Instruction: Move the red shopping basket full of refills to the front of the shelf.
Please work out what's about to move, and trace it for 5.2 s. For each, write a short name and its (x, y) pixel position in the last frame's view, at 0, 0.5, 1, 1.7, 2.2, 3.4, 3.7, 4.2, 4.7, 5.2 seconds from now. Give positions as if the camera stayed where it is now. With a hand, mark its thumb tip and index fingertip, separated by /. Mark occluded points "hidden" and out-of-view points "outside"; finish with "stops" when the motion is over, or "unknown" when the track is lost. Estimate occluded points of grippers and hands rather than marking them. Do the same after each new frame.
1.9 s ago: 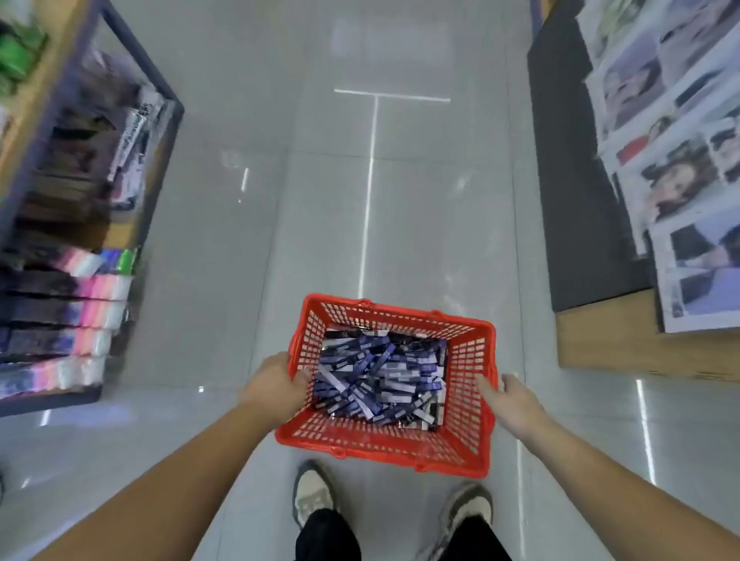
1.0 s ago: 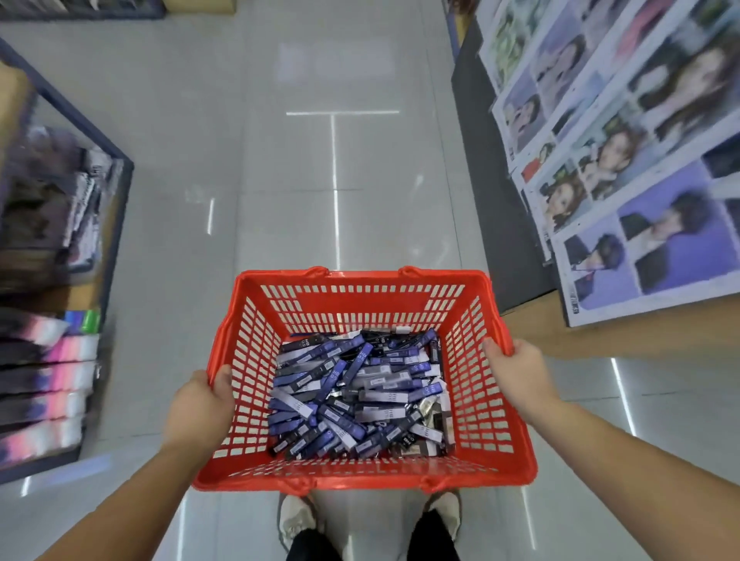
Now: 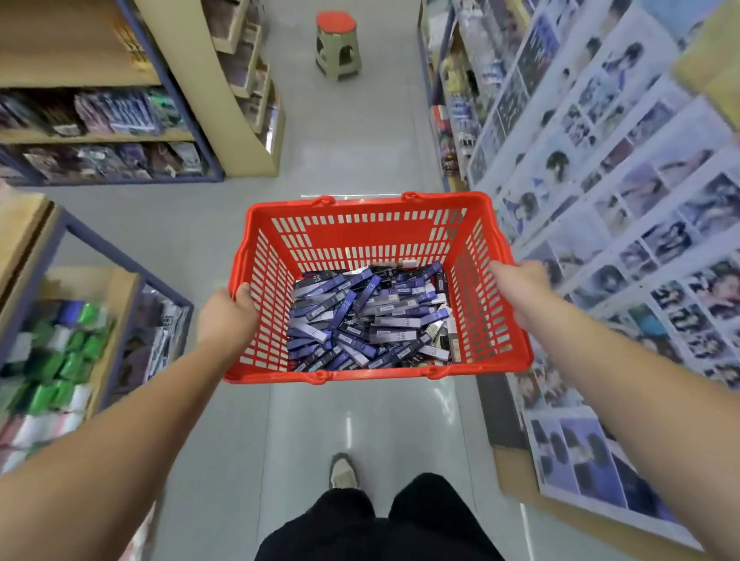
red shopping basket: (375, 291) (383, 170) (359, 66) outside outside outside outside outside outside outside
left hand: (245, 280)/(240, 302) (286, 133)/(284, 155) (278, 28)/(277, 50) outside outside outside outside outside outside outside
right hand: (491, 266)/(490, 273) (478, 137)/(477, 154) (436, 31)/(435, 47) outside outside outside outside outside outside outside/(408, 1)

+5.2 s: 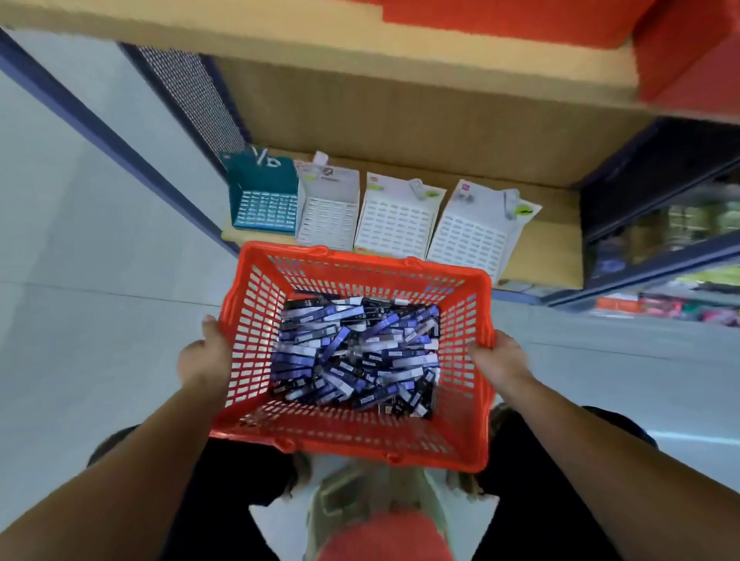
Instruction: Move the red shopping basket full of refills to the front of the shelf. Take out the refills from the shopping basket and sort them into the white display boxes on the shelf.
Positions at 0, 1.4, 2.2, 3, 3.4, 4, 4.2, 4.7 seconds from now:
red shopping basket: (356, 354) (369, 338) stops
blue refill case: hidden hidden hidden (387, 333) (380, 315) (399, 257) (410, 230) (428, 219)
black refill case: hidden hidden hidden (372, 295) (383, 269) (430, 236) (446, 225) (477, 223)
left hand: (206, 314)/(226, 353) (325, 333)/(321, 317) (363, 329)/(353, 315) (349, 307)/(352, 308) (380, 317)/(376, 317) (405, 263)/(400, 255) (412, 216)/(402, 233) (427, 213)/(426, 214)
right hand: (468, 340)/(471, 339) (394, 343)/(394, 332) (378, 338)/(375, 312) (371, 315)/(375, 310) (372, 291)/(376, 294) (411, 257)/(411, 265) (427, 250)/(432, 255) (464, 247)/(471, 251)

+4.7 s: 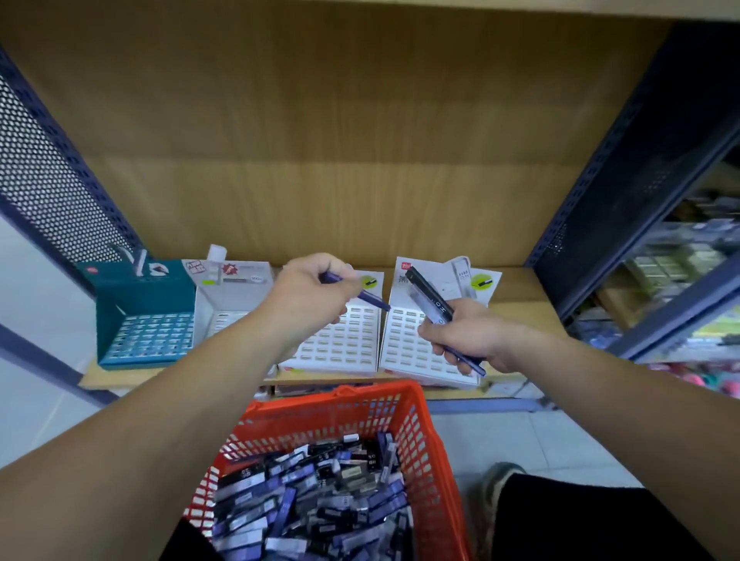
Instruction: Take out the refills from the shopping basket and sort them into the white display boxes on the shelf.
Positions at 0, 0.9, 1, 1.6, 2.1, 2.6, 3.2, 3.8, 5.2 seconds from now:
blue refill case: (358, 293) (394, 300) (398, 297) (402, 310) (406, 303) (406, 306) (403, 307) hidden hidden
black refill case: (429, 294) (424, 319) (427, 309) (436, 296) (429, 309) (430, 308) (431, 307) (404, 321) (374, 307)
left hand: (355, 284)/(353, 286) (384, 297)/(389, 292) (387, 295)/(393, 293) (403, 304)/(397, 301) (395, 296)/(398, 296) (401, 298)/(407, 301) (394, 299)/(398, 304) (386, 333)/(408, 291) (409, 323)/(404, 323)
right hand: (421, 330)/(432, 334) (427, 339)/(423, 332) (424, 331)/(425, 324) (433, 318)/(435, 314) (426, 328)/(432, 327) (427, 329)/(429, 327) (428, 330)/(433, 330) (395, 362)/(411, 356) (393, 283)/(393, 295)

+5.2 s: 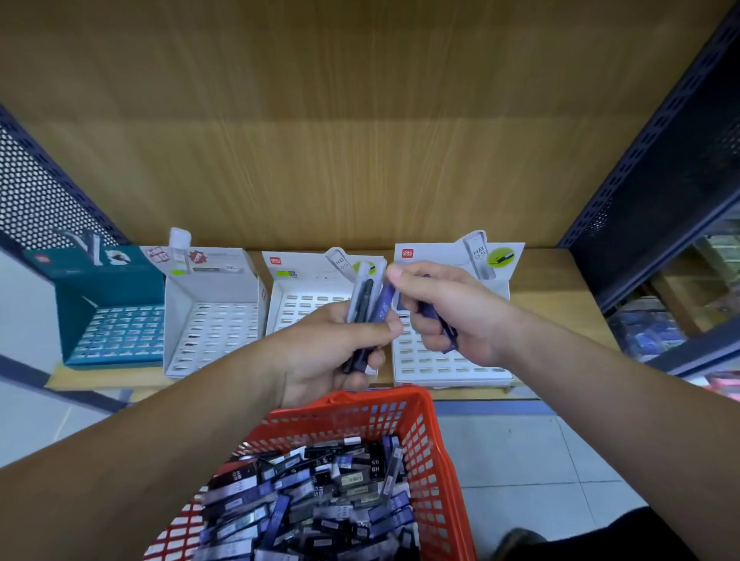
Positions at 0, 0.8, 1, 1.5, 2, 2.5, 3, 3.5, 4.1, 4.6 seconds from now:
blue refill case: (383, 303) (420, 295) (409, 301) (407, 305) (403, 296) stops
clear refill case: hidden hidden hidden (367, 298) (383, 294) (434, 292) (433, 290) (421, 296) stops
clear refill case: hidden hidden hidden (339, 291) (341, 284) (392, 302) (379, 324) (378, 323) (391, 305) (403, 301)
black refill case: (362, 307) (355, 297) (354, 301) (346, 299) (350, 290) (385, 313) (374, 328) (372, 331) (376, 313) (381, 320)
left hand: (407, 327)/(401, 327) (375, 301)/(371, 315) (373, 313)/(375, 314) (365, 308)/(368, 307) (367, 302)/(372, 291) (391, 315)/(385, 333) (378, 336)/(369, 345) (389, 337)/(372, 349) (381, 310)/(391, 323) (386, 311)/(395, 310)
right hand: (389, 274)/(389, 289) (421, 290)/(429, 289) (417, 292)/(416, 293) (424, 294)/(413, 297) (408, 264)/(413, 285) (450, 277)/(454, 279) (447, 280)/(442, 280) (438, 282)/(428, 284) (435, 278)/(429, 282) (426, 278)/(424, 286)

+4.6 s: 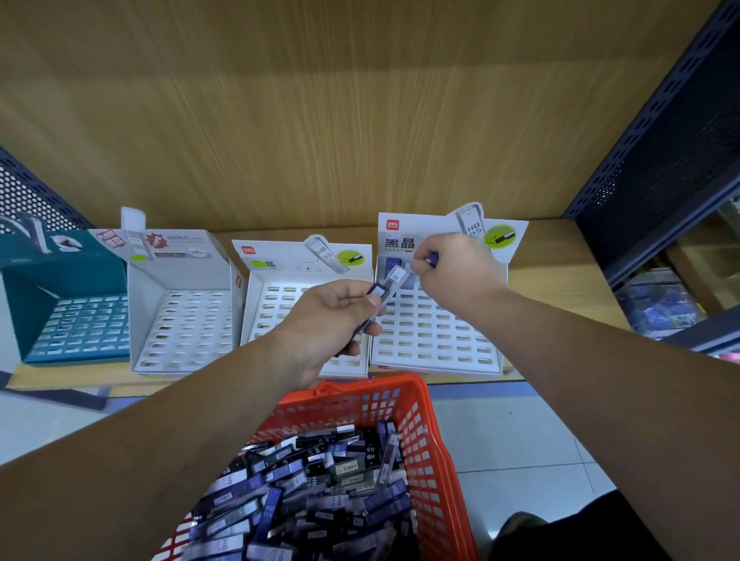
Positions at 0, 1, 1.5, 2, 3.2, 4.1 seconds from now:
clear refill case: (392, 283) (422, 284) (412, 284) hidden (412, 275) (412, 275)
black refill case: (369, 305) (355, 304) (356, 301) (372, 282) (432, 273) hidden
large white display box: (442, 298) (442, 298) (442, 298) (442, 298) (440, 294) (451, 281)
left hand: (373, 295)/(384, 293) (366, 296)/(372, 288) (361, 309)/(365, 289) (371, 294)/(371, 283) (379, 333)/(367, 304) (386, 318)/(376, 308)
right hand: (419, 256)/(417, 266) (430, 262)/(433, 265) (417, 275)/(413, 274) (385, 253)/(394, 275) (450, 264)/(432, 261) (425, 260)/(411, 262)

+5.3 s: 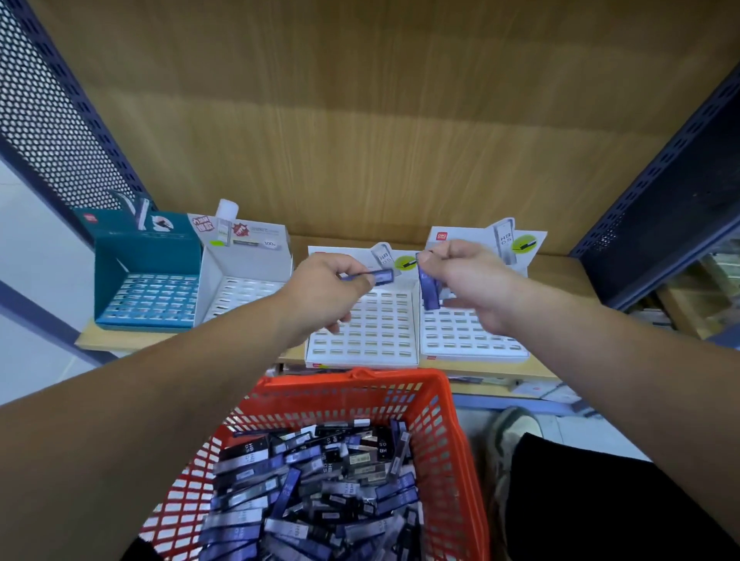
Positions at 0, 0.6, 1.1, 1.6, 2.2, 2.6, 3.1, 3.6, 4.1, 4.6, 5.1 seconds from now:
purple-blue refill case: (429, 281) (402, 281) (403, 286) (397, 271) (401, 280) (401, 280) (401, 280) (401, 280) (401, 280) (401, 280) hidden
purple-blue refill case: (370, 278) (371, 290) (378, 293) (392, 288) (387, 285) (391, 280) (395, 290) (402, 292) (403, 289) (403, 289) hidden
small white display box: (365, 312) (365, 312) (365, 312) (365, 312) (368, 296) (368, 305) stops
left hand: (371, 274)/(372, 281) (362, 287)/(363, 279) (370, 288)/(373, 279) (380, 284)/(394, 278) (380, 281)/(389, 278) (379, 275)/(388, 270) (386, 283)/(395, 278) (398, 286)/(404, 291) (359, 341)/(365, 335) (267, 525)/(269, 473) (261, 548)/(243, 469)
right hand: (422, 259)/(422, 266) (407, 275)/(402, 275) (411, 275)/(406, 282) (412, 274)/(408, 272) (405, 303)/(433, 316) (409, 322)/(424, 321) (409, 325)/(426, 325) (403, 326)/(427, 329) (382, 344)/(416, 353) (324, 491)/(339, 475) (299, 530)/(304, 450)

